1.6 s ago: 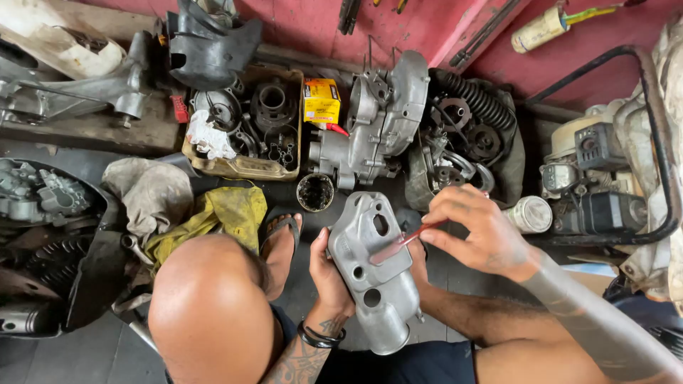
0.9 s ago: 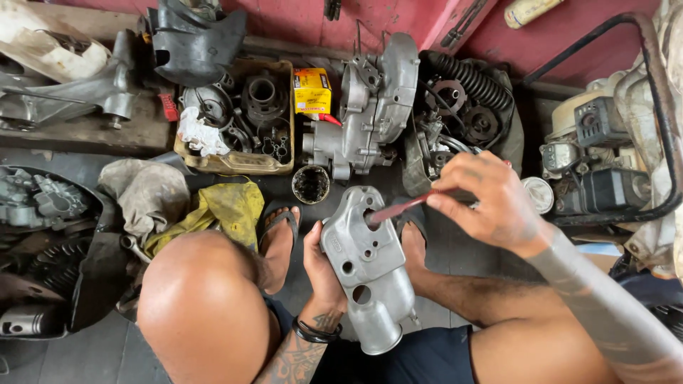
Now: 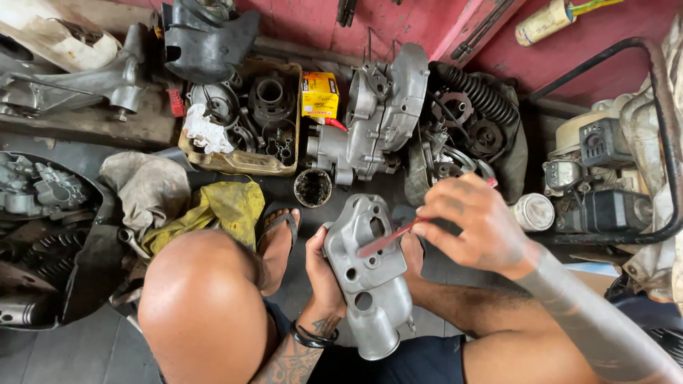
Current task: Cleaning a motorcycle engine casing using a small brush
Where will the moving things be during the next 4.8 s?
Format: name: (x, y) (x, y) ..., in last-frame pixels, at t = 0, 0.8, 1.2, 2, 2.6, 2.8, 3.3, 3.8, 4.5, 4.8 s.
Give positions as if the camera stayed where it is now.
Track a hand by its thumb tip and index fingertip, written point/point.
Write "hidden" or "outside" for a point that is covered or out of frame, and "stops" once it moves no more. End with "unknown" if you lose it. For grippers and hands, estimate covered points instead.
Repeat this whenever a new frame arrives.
silver metal engine casing: (370, 274) (371, 272) (371, 274) (373, 276) (372, 275) (369, 276) (368, 275) (363, 269) (358, 268) (357, 265)
small red brush: (401, 231) (401, 222) (400, 220) (403, 217) (402, 216) (400, 222) (398, 216) (408, 200) (383, 238) (390, 219)
left hand: (313, 221)/(347, 228) (319, 233)/(348, 227) (321, 234)/(349, 229) (322, 234)/(349, 231) (321, 235)/(350, 229) (320, 234)/(350, 229) (320, 231)/(351, 230) (312, 228)/(347, 223) (309, 227)/(327, 213) (303, 225)/(322, 215)

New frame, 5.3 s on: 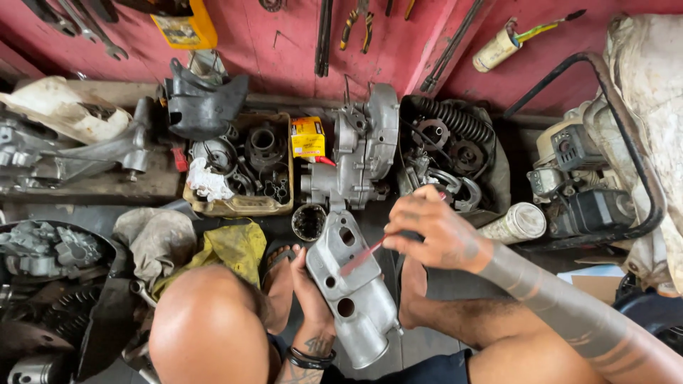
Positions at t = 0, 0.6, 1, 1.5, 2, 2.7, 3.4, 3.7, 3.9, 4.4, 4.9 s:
small red brush: (375, 247) (380, 227) (376, 249) (379, 240) (383, 225) (373, 236) (378, 239) (373, 247) (383, 221) (385, 209) (376, 225)
left hand: (298, 253)/(319, 251) (299, 255)/(316, 248) (300, 254)/(322, 239) (302, 254)/(319, 246) (301, 257)/(322, 248) (310, 254)/(341, 248) (309, 254)/(340, 246) (309, 253)/(342, 244) (309, 255)/(343, 245) (309, 257)/(336, 243) (312, 256)/(346, 246)
right hand: (389, 239)/(393, 232) (393, 234)/(398, 227) (393, 237)/(396, 230) (394, 234)/(399, 230) (396, 226)/(400, 223) (392, 230)/(394, 223) (394, 228)/(397, 223) (390, 232)/(394, 225) (395, 224)/(398, 217) (395, 220)/(399, 215) (392, 228)/(395, 223)

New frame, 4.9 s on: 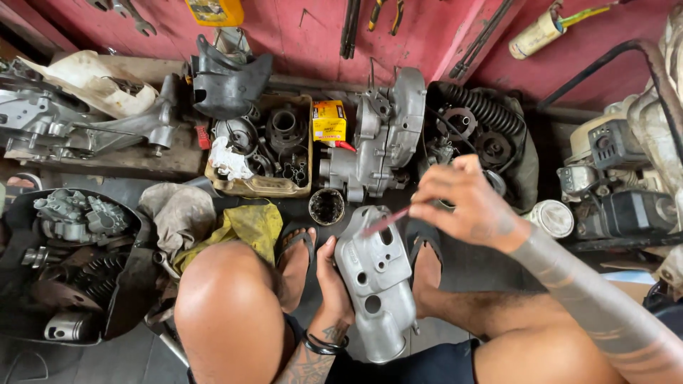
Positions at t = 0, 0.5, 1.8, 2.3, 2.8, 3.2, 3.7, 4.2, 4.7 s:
silver metal engine casing: (377, 283) (370, 280) (372, 280) (370, 284) (373, 289) (373, 286) (369, 282) (359, 282) (354, 280)
small red brush: (398, 215) (404, 225) (394, 242) (399, 234) (409, 224) (411, 210) (387, 245) (389, 244) (401, 230)
left hand: (328, 241)/(364, 234) (319, 242)/(335, 223) (321, 242)/(333, 227) (322, 240)/(341, 229) (325, 244)/(339, 228) (325, 242)/(346, 231) (320, 241)/(338, 235) (307, 239)/(332, 237) (304, 238)/(334, 235)
right hand: (414, 219)/(418, 214) (423, 224)/(425, 219) (413, 231)/(417, 225) (421, 222)/(423, 219) (427, 219)/(430, 214) (430, 212)/(432, 206) (407, 232)/(413, 226) (409, 229)/(414, 227) (418, 229)/(423, 225)

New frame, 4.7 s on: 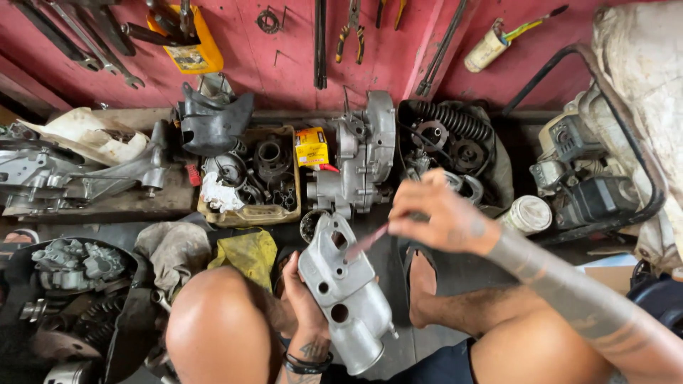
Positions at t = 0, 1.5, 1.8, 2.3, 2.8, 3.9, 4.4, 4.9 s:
silver metal engine casing: (345, 292) (363, 302) (360, 302) (358, 297) stops
small red brush: (377, 235) (377, 244) (381, 232) (362, 256) (362, 259) (372, 257) (377, 246) (383, 224)
left hand: (294, 257)/(322, 252) (309, 266)/(327, 248) (308, 269)/(322, 251) (305, 266)/(322, 246) stops
right hand: (392, 232)/(396, 228) (394, 239)/(398, 233) (395, 233)/(400, 229) (378, 242)/(384, 237) (380, 244)/(385, 238) (388, 242)/(392, 235) (392, 237)/(394, 230) (394, 231)/(399, 227)

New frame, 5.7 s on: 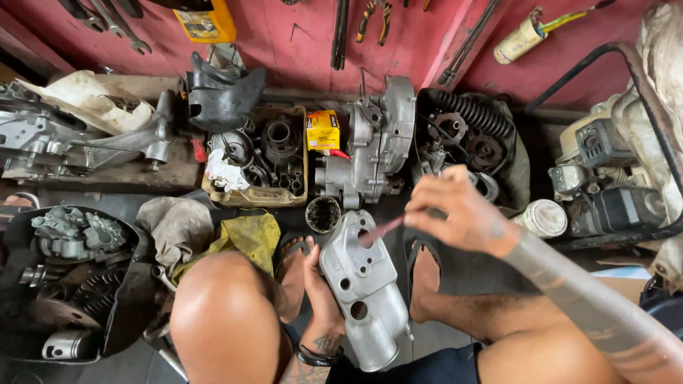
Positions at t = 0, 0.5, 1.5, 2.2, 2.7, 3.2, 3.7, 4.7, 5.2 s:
small red brush: (395, 223) (385, 255) (388, 242) (381, 243) (377, 255) (396, 217) (397, 216) (386, 246) (393, 217)
right hand: (409, 229)/(411, 223) (404, 242)/(407, 236) (406, 232)/(410, 227) (399, 233)/(404, 227) (398, 239)/(403, 232) (406, 223)/(411, 221) (412, 224)/(415, 218) (403, 233)/(407, 227) (406, 228)/(410, 224)

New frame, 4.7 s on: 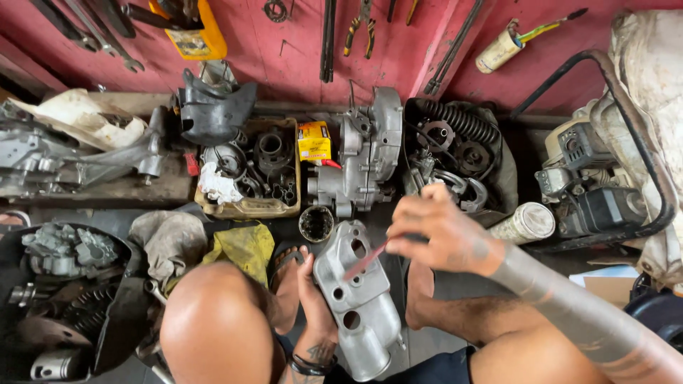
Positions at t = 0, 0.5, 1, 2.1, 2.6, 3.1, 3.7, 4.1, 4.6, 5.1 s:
small red brush: (377, 252) (383, 223) (379, 235) (366, 272) (373, 244) (381, 216) (380, 226) (367, 263) (381, 237) (387, 222)
right hand: (393, 238)/(397, 233) (396, 233)/(400, 229) (394, 237)/(397, 232) (383, 256)/(387, 249) (388, 241)/(390, 233) (389, 231)/(394, 225) (390, 237)/(394, 229) (386, 248)/(389, 241) (396, 235)/(399, 228) (397, 235)/(401, 226)

